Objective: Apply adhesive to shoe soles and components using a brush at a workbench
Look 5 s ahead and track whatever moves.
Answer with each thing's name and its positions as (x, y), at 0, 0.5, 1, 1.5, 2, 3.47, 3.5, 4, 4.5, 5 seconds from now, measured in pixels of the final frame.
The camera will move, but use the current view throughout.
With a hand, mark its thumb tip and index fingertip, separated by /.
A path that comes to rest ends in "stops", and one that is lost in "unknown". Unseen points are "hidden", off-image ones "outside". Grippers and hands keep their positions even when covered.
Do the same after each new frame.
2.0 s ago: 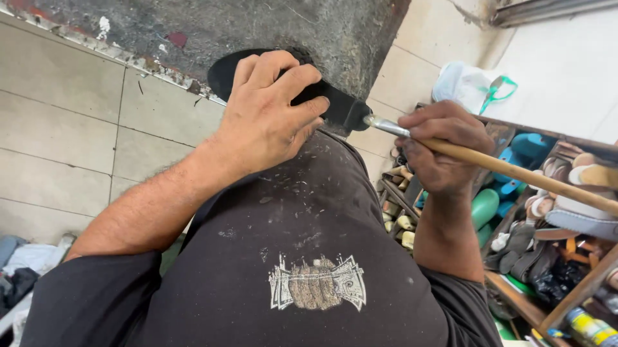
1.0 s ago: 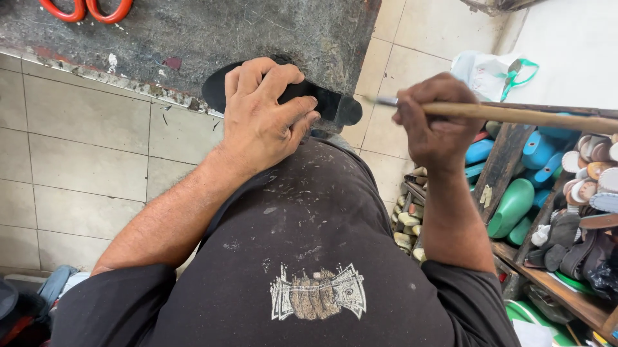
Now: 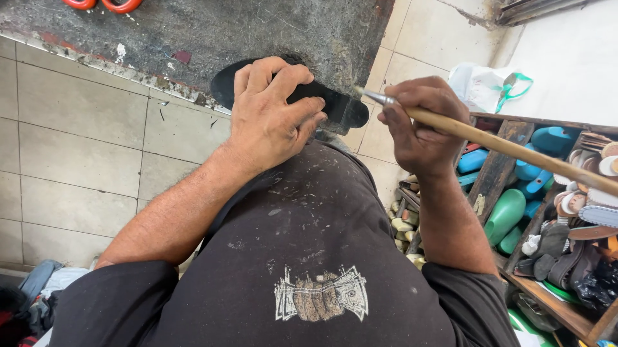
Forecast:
long wooden-handled brush: (492, 143) (489, 175) (483, 173) (481, 143) (486, 97) (559, 198) (561, 192) (586, 104) outside outside
black full-length shoe sole: (292, 94) (292, 94) (292, 93) (292, 95) (292, 94) (305, 97) (305, 96) outside outside (315, 8)
left hand: (325, 107)/(318, 105) (324, 109)/(317, 107) (324, 107)/(317, 107) (325, 107)/(318, 107) (323, 108)/(318, 107) (304, 116)/(317, 70) (304, 117)/(316, 70) (286, 12)/outside (342, 11)/outside (302, 7)/outside
right hand: (389, 98)/(398, 104) (383, 123)/(386, 128) (376, 141)/(376, 145) (377, 138)/(378, 140) (384, 90)/(402, 90) (437, 137)/(429, 135) (435, 136)/(428, 135) (444, 92)/(442, 90) (475, 29)/(479, 29) outside

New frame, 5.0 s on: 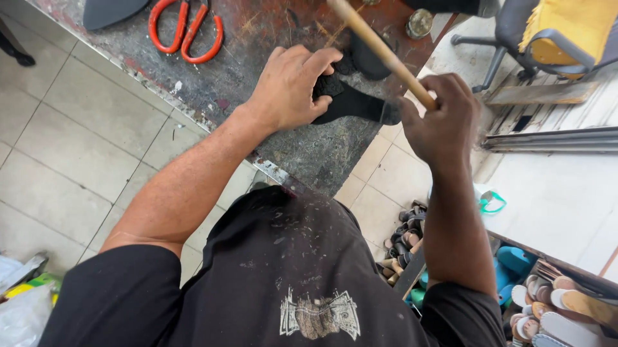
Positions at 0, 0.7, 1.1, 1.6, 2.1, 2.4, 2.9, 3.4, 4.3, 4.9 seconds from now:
long wooden-handled brush: (391, 60) (334, 49) (162, 22) (527, 72) (319, 120) (321, 90) outside outside outside outside
black full-length shoe sole: (343, 101) (343, 101) (343, 101) (343, 101) (334, 100) (333, 94) stops
black teardrop-shaped half sole: (370, 54) (360, 48) (299, 39) (215, 27) stops
small black rubber heel piece: hidden (304, 140) (308, 144) (302, 143) (307, 146) (306, 149) (320, 149) (320, 149) (316, 148) (311, 148)
small black rubber heel piece: hidden hidden hidden (351, 64) (298, 37) stops
left hand: (321, 97)/(336, 60) (291, 155)/(304, 126) (296, 155)/(305, 136) (349, 74)/(355, 47) (305, 140)/(304, 119) (300, 159)/(298, 141) (320, 165)/(313, 134) (310, 168)/(315, 137) (299, 166)/(309, 136) (291, 168)/(303, 139)
right hand: (404, 102)/(420, 94) (381, 69)/(384, 60) (245, 36)/(241, 16) (426, 111)/(438, 108) (358, 127)/(366, 117) (345, 110)/(360, 90) outside outside outside outside

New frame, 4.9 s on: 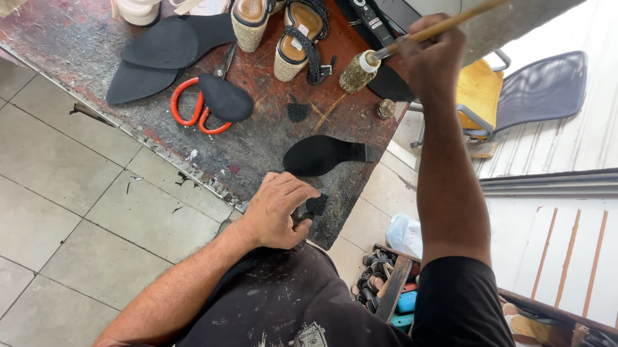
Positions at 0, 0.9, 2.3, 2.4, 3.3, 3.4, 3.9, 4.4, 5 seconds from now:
long wooden-handled brush: (449, 22) hidden (454, 258) (453, 259) (453, 255) (444, 260) (427, 269) (423, 269) (420, 251)
small black rubber heel piece: (317, 203) (313, 198) (324, 219) (324, 221) (300, 205) (315, 217) (328, 223) stops
left hand: (303, 221)/(316, 197) (308, 214)/(320, 182) (324, 232)/(334, 206) (323, 230)/(334, 206) (299, 217)/(303, 191) (311, 228)/(322, 200) (312, 232)/(329, 204) (312, 229)/(328, 205) (314, 227)/(328, 201)
right hand: (401, 41)/(411, 35) (519, 249)/(510, 239) (399, 239)/(409, 233) (400, 238)/(409, 232) (401, 241)/(419, 240) (399, 244)/(416, 242) (355, 237)/(371, 237) (348, 235)/(359, 236) (347, 235)/(359, 235)

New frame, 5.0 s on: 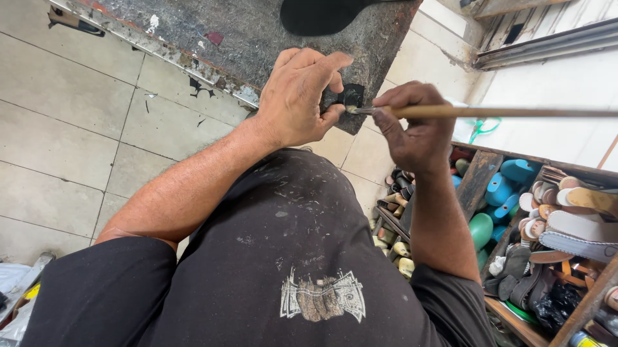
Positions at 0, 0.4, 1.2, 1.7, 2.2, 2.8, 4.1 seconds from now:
long wooden-handled brush: (483, 112) (493, 96) (480, 122) (475, 125) (481, 116) (490, 82) (484, 93)
left hand: (333, 106)/(347, 63) (333, 107)/(346, 63) (319, 107)/(338, 57) (311, 102)/(332, 57) (316, 117)/(334, 93) (323, 129)/(341, 106) (319, 147)/(340, 111)
right hand: (376, 107)/(393, 104) (396, 80)/(413, 81) (373, 105)/(387, 105) (367, 101)/(379, 106) (376, 99)/(389, 102) (389, 91)/(404, 90) (382, 82)/(399, 81)

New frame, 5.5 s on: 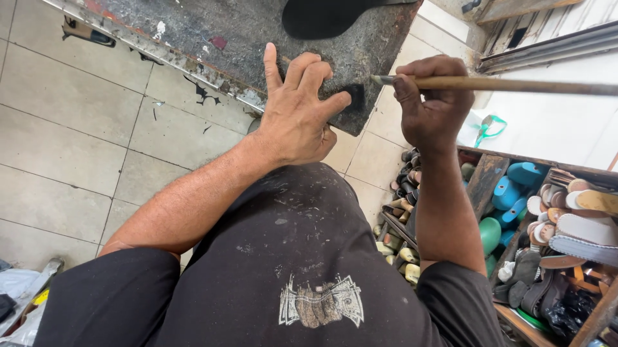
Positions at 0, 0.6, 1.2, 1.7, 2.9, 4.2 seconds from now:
long wooden-handled brush: (497, 85) (493, 85) (483, 88) (493, 150) (484, 118) (539, 211)
small black rubber heel piece: (352, 97) (353, 96) (352, 96) (352, 96) (352, 95) (360, 53)
left hand: (324, 128)/(340, 102) (322, 130)/(340, 102) (322, 132)/(340, 104) (321, 132)/(342, 101) (311, 120)/(343, 101) (356, 74)/(363, 32)
right hand: (399, 73)/(417, 73) (382, 89)/(395, 84) (394, 68)/(409, 67) (388, 127)/(390, 126) (370, 111)/(383, 115) (457, 149)/(464, 154)

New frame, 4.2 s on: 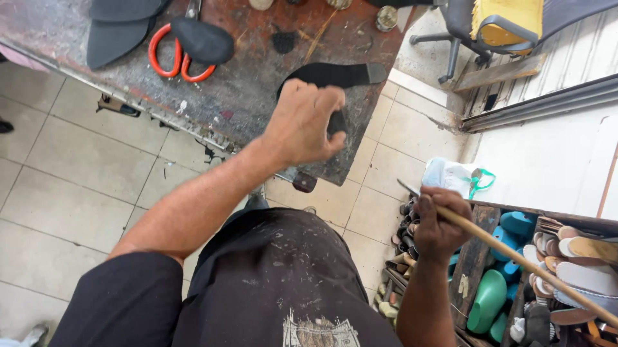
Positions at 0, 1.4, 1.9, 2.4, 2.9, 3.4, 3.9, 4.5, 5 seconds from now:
long wooden-handled brush: (502, 249) (495, 277) (503, 256) (493, 272) (485, 152) outside outside outside outside
small black rubber heel piece: (283, 42) hidden hidden (307, 118) (320, 140) (325, 147) stops
right hand: (425, 196)/(432, 201) (485, 260)/(492, 265) (477, 230)/(488, 237) (440, 228)/(451, 233) (454, 143)/(458, 136) outside outside outside outside

